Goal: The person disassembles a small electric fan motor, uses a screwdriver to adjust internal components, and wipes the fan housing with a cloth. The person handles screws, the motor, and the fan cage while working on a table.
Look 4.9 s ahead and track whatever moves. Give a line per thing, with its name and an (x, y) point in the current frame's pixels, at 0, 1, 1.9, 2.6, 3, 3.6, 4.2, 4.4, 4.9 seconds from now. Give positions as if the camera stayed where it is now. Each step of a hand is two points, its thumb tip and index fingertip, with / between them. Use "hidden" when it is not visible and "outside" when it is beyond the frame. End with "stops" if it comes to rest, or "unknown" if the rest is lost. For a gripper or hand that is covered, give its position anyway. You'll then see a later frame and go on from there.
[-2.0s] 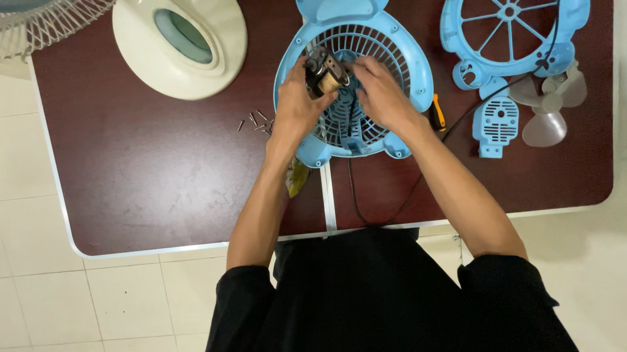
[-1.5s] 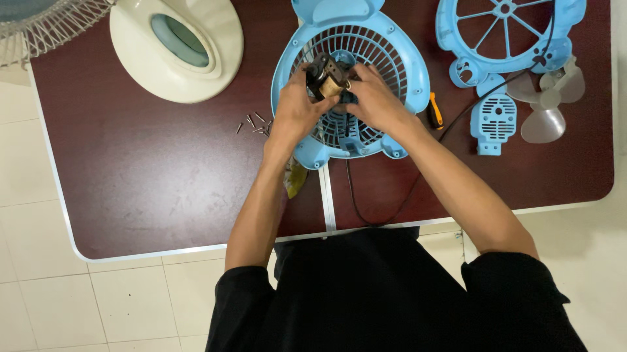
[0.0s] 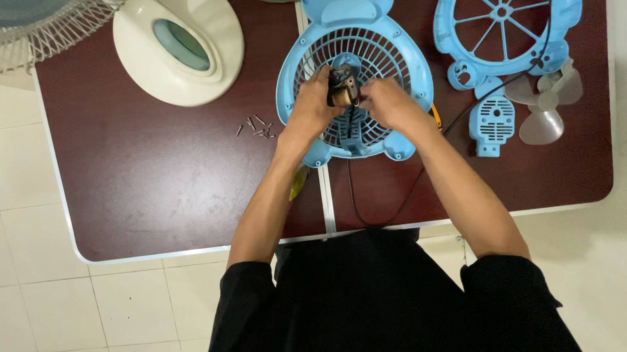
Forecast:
small electric motor with copper coil: (342, 88) (354, 100) (348, 99) (353, 100) (357, 95) (354, 94) (354, 98) stops
left hand: (341, 111)/(335, 70) (344, 125)/(345, 76) (332, 115)/(330, 89) (342, 125)/(340, 74) (351, 120)/(344, 73) (347, 120)/(339, 75) (346, 126)/(339, 71) (337, 120)/(328, 65) (323, 115)/(325, 72)
right hand: (363, 105)/(360, 98) (366, 121)/(354, 75) (354, 122)/(349, 78) (361, 124)/(354, 69) (380, 87)/(368, 70) (371, 99)/(362, 71) (370, 112)/(361, 78) (360, 130)/(358, 78) (360, 120)/(345, 77)

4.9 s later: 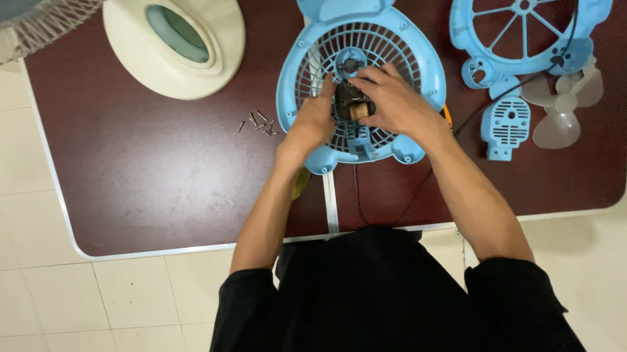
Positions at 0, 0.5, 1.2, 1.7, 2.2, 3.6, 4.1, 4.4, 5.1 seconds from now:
left hand: (325, 118)/(328, 72) (335, 114)/(332, 69) (349, 134)/(344, 78) (344, 127)/(344, 81) (350, 131)/(350, 78) (363, 149)/(345, 112) (353, 143)/(344, 122) (353, 145)/(347, 109) (291, 136)/(292, 127)
right hand: (364, 127)/(350, 80) (358, 128)/(353, 76) (356, 133)/(355, 71) (365, 132)/(354, 81) (373, 123)/(364, 70) (363, 124)/(357, 96) (367, 122)/(364, 99) stops

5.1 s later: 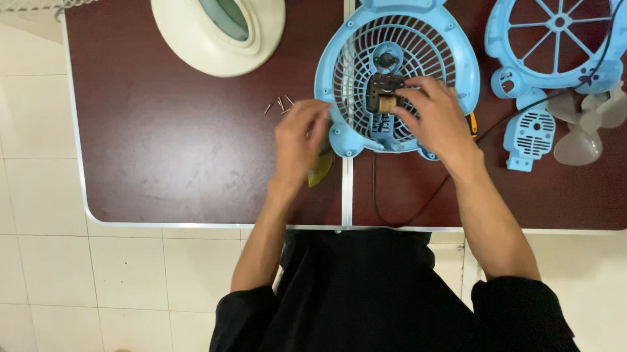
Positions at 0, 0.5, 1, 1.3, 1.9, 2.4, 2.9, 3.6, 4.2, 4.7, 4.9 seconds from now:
orange and black screwdriver: (471, 122) (471, 122) (468, 118) (483, 97) (435, 131) (434, 134) (431, 141) (433, 138) (471, 123) (497, 107) (473, 99)
long metal screw: hidden hidden hidden hidden (371, 106) (386, 118) (370, 123) (375, 124) (373, 101) (375, 81) (402, 90)
left hand: (323, 116)/(326, 106) (289, 101)/(281, 92) (292, 103)/(288, 93) (286, 95)/(284, 85) (365, 103)/(373, 104) (377, 113)/(385, 114) (382, 125)/(385, 120) (386, 133)/(387, 111) (378, 109)/(384, 104) (375, 80)/(382, 75) (396, 94)/(406, 70)
right hand: (395, 113)/(398, 93) (477, 82)/(480, 70) (454, 116)/(476, 91) (476, 104)/(487, 88) (428, 149)/(436, 124) (428, 143)/(436, 125) (425, 149)/(434, 131) (438, 146)/(450, 131) (474, 131)/(483, 121) (527, 103)/(502, 89) (450, 103)/(457, 88)

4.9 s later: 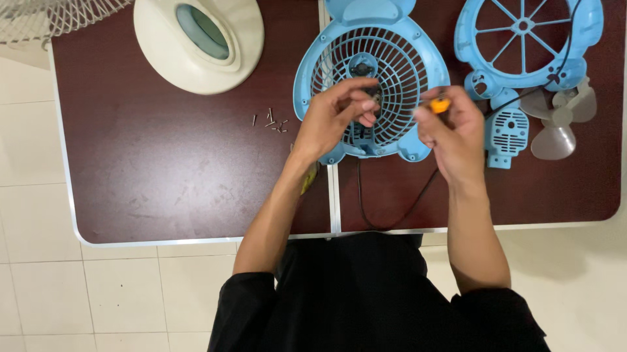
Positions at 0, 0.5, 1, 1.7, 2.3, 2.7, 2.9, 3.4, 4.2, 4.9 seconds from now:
orange and black screwdriver: (440, 105) (403, 99) (402, 97) (393, 94) (386, 96) (386, 95) (387, 95) (398, 96) (386, 100) (400, 102)
left hand: (370, 104)/(377, 81) (375, 103)/(374, 85) (374, 105)/(374, 94) (375, 141)/(369, 109) (378, 141)/(369, 108) (379, 141)/(368, 105) (379, 141)/(368, 105) (396, 139)/(377, 104) (383, 143)/(376, 102) (383, 140)/(380, 108)
right hand: (418, 109)/(425, 95) (388, 106)/(394, 95) (391, 103)/(395, 98) (387, 97)/(394, 85) (384, 102)/(389, 90) (381, 102)/(387, 89) (383, 99)/(389, 88) (399, 102)/(408, 90) (395, 102)/(404, 88) (418, 86)/(426, 71)

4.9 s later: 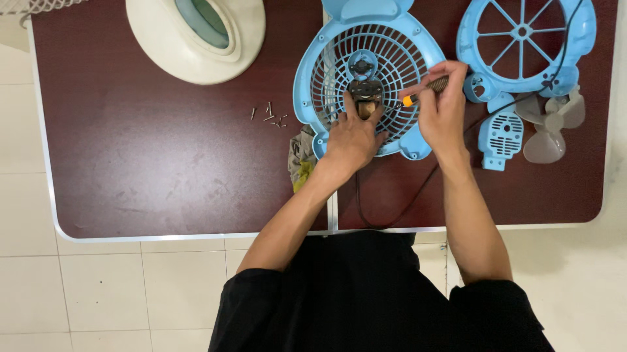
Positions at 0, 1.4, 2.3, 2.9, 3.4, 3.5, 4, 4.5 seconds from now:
orange and black screwdriver: (413, 98) (414, 101) (461, 98) (444, 114) (461, 111) (461, 111) (461, 111) hidden
long metal screw: hidden (379, 104) (270, 107) hidden hidden hidden hidden hidden
small blue slotted motor cover: (502, 133) (502, 133) (502, 133) (502, 133) (502, 133) (521, 124) (545, 136) (472, 95)
left hand: (384, 137)/(382, 105) (375, 112)/(367, 97) (269, 115)/(266, 111) (281, 106)/(281, 112) (404, 115)/(399, 116) (418, 116)/(413, 115) (435, 123)/(431, 119) (444, 102)/(441, 63)
right hand: (424, 84)/(432, 68) (390, 102)/(390, 98) (473, 56)/(486, 44) (441, 86)/(447, 67) (494, 110)/(546, 90) (485, 125)/(558, 101) (510, 141)/(575, 118) (459, 116)/(496, 68)

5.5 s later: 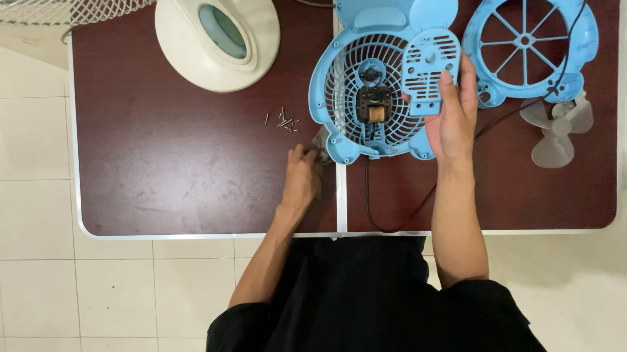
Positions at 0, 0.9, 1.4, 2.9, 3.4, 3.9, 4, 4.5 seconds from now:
small blue slotted motor cover: (431, 61) (423, 61) (446, 62) (403, 110) (397, 112) (405, 112) (399, 113) (412, 104)
grey and yellow cloth: (319, 152) (361, 70) (435, 41) (404, 71) (390, 74) (390, 76) (386, 76) (420, 53)
left hand: (316, 164)/(319, 148) (361, 69)/(350, 49) (419, 83)/(420, 33) (399, 68)/(405, 46) (390, 69)/(387, 46) (379, 69)/(382, 29) (379, 65)/(383, 20) (410, 77)/(412, 38)
right hand: (446, 72)/(453, 44) (430, 85)/(434, 45) (437, 96)/(442, 62) (414, 108)/(418, 73) (403, 111)/(409, 76) (417, 101)/(418, 73) (410, 110)/(414, 78) (432, 96)/(430, 69)

